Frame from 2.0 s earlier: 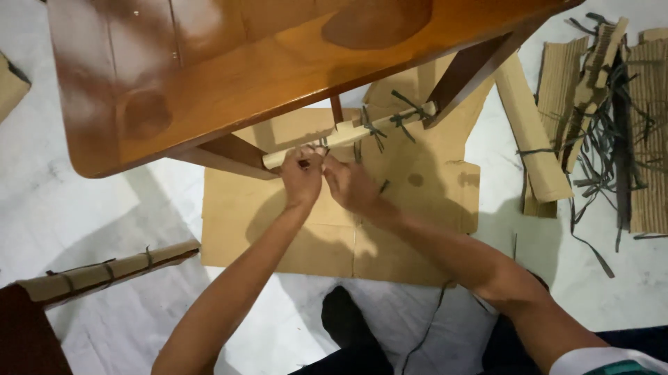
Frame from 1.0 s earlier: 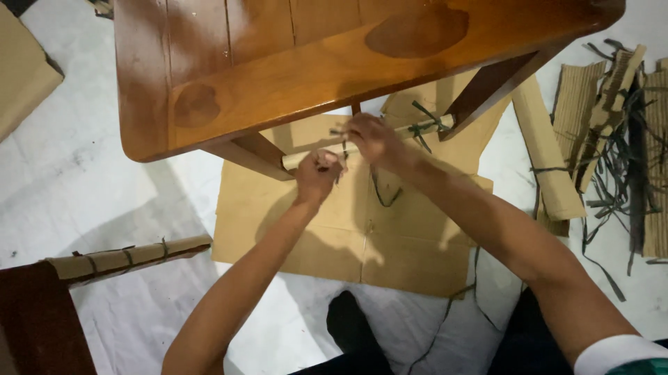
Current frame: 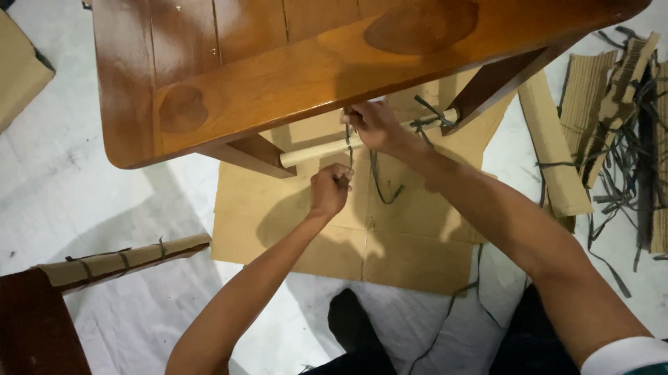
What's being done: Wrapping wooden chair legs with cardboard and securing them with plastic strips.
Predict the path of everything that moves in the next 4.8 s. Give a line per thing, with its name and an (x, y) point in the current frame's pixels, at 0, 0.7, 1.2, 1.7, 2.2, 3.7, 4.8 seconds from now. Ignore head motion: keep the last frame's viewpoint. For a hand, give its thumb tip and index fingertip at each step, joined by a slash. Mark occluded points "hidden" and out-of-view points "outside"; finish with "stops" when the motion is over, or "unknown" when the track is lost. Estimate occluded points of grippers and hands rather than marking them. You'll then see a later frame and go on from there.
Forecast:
left hand: (347, 178)/(352, 171) (334, 146)/(328, 154) (349, 152)/(348, 142) (345, 143)/(342, 151) (340, 146)/(339, 149) (349, 141)/(346, 138) (343, 144)/(342, 143)
right hand: (344, 117)/(349, 122) (344, 152)/(346, 146) (348, 147)/(351, 146) (353, 137)/(358, 145) (350, 127)/(356, 133) (352, 149)/(353, 151) (349, 142)/(353, 147)

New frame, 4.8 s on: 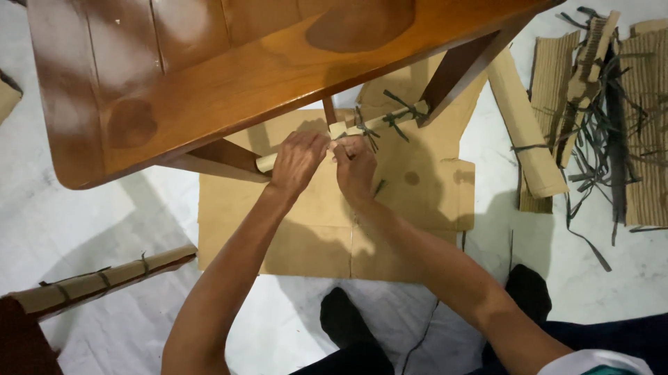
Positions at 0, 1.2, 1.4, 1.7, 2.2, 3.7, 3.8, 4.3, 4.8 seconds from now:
black plastic strip: hidden hidden hidden hidden hidden (355, 131) (313, 122) (314, 157) (308, 156)
left hand: (326, 145)/(324, 144) (323, 152)/(322, 150) (323, 151)/(322, 149) (321, 148)/(320, 147) (327, 160)/(329, 145) (323, 172)/(328, 173) (316, 177)/(315, 172) (317, 165)/(312, 161) (312, 167)/(313, 169)
right hand: (331, 143)/(336, 147) (324, 152)/(326, 150) (327, 152)/(329, 150) (332, 153)/(333, 157) (370, 173)/(370, 169) (363, 143)/(371, 150) (339, 119)/(345, 127) (311, 133)/(318, 138) (303, 158)/(306, 149)

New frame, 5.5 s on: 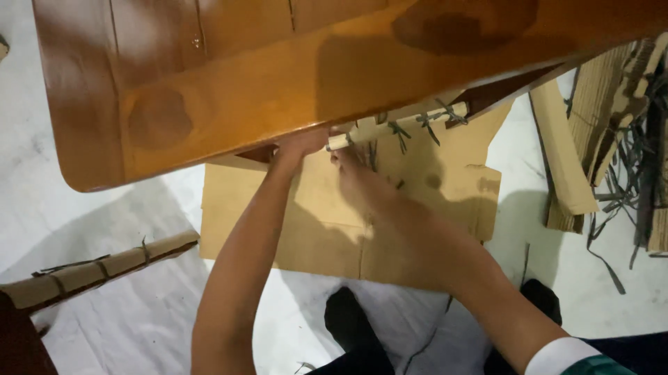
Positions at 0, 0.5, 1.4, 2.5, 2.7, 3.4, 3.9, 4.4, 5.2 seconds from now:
black plastic strip: (329, 147) (329, 145) (316, 133) (324, 154) (325, 156) (322, 147) (324, 142) (320, 141) (325, 144)
left hand: (334, 126)/(319, 121) (338, 120)/(332, 131) (318, 150)/(310, 158) (308, 134)/(311, 129) (321, 148)/(310, 131) (311, 149)/(310, 152) (322, 167)/(322, 147) (326, 168)/(325, 176) (324, 137)/(322, 133)
right hand: (336, 147)/(333, 145) (343, 144)/(337, 149) (317, 118)/(332, 124) (323, 143)/(339, 141) (324, 141)/(334, 147) (327, 128)/(331, 130) (320, 112)/(328, 109) (329, 150)/(329, 149) (329, 146)/(330, 149)

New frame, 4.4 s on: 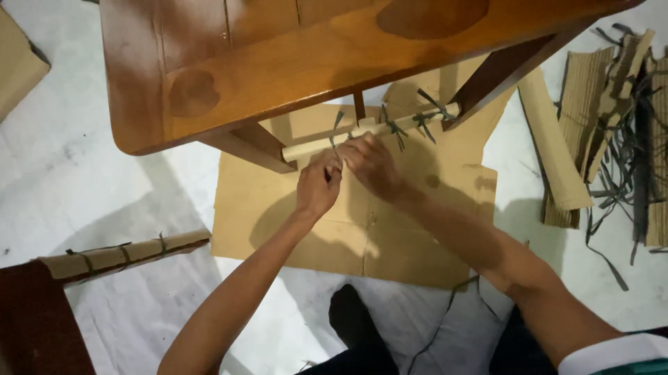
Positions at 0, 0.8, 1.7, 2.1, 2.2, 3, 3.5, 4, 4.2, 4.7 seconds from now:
black plastic strip: (333, 136) (337, 140) (338, 139) (333, 136) (332, 135) (336, 140) (333, 147) (349, 152) (341, 153) (341, 153)
left hand: (337, 167)/(335, 175) (335, 141)/(334, 137) (332, 144)/(328, 144) (331, 143)/(327, 143) (329, 144)/(326, 144) (328, 149)/(329, 145) (323, 147)/(320, 144) (325, 167)/(321, 151) (344, 187)/(344, 176) (389, 197)/(398, 190)
right hand: (339, 152)/(340, 150) (340, 147)/(340, 149) (336, 138)/(342, 135) (335, 144)/(340, 146) (337, 147)/(339, 150) (336, 147)/(332, 140) (341, 152)/(339, 151) (361, 181)/(365, 182) (409, 177)/(410, 176) (578, 163)/(573, 155)

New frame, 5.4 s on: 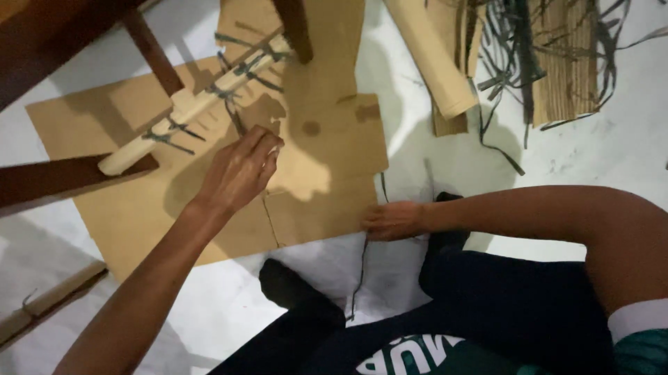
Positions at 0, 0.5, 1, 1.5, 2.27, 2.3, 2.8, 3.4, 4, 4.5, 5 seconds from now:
black plastic strip: (362, 266) (360, 263) (246, 138) (181, 153) (151, 150) (158, 145) (163, 153) (159, 167) (174, 157) (206, 143) (140, 150)
left hand: (273, 153)/(276, 147) (262, 157)/(264, 149) (265, 166)/(272, 175) (228, 165)/(222, 163) (199, 146)/(194, 152) (201, 145)/(195, 147) (209, 146)/(209, 143) (206, 175)/(207, 185) (183, 122)/(178, 123) (191, 113)/(195, 116) (171, 131)/(166, 135)
right hand: (371, 235)/(369, 232) (361, 237)/(362, 235) (284, 129)/(283, 119) (200, 113)/(215, 122) (148, 96)/(167, 107) (162, 94)/(178, 101) (173, 128)/(182, 127) (190, 163)/(191, 161) (212, 160)/(217, 156) (233, 136)/(233, 123) (212, 180)/(213, 183)

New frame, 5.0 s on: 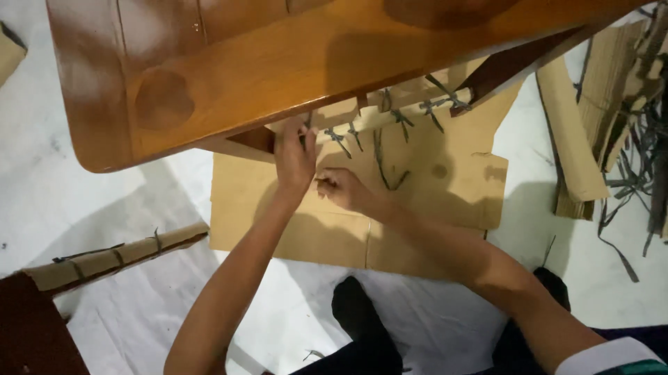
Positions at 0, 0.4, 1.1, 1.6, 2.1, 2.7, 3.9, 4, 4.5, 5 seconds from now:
left hand: (316, 130)/(310, 131) (311, 125)/(305, 135) (329, 153)/(325, 156) (331, 157)/(323, 166) (336, 157)/(326, 165) (335, 166)/(326, 173) (319, 159)/(315, 171) (316, 148)/(309, 159) (302, 129)/(306, 132) (316, 143)/(313, 131)
right hand: (320, 182)/(320, 185) (311, 137)/(316, 131) (317, 110)/(320, 111) (314, 132)/(315, 128) (319, 127)/(311, 119) (318, 116)/(323, 115) (320, 110)/(328, 116) (317, 124)/(318, 126) (315, 135)/(329, 139) (319, 132)/(329, 137)

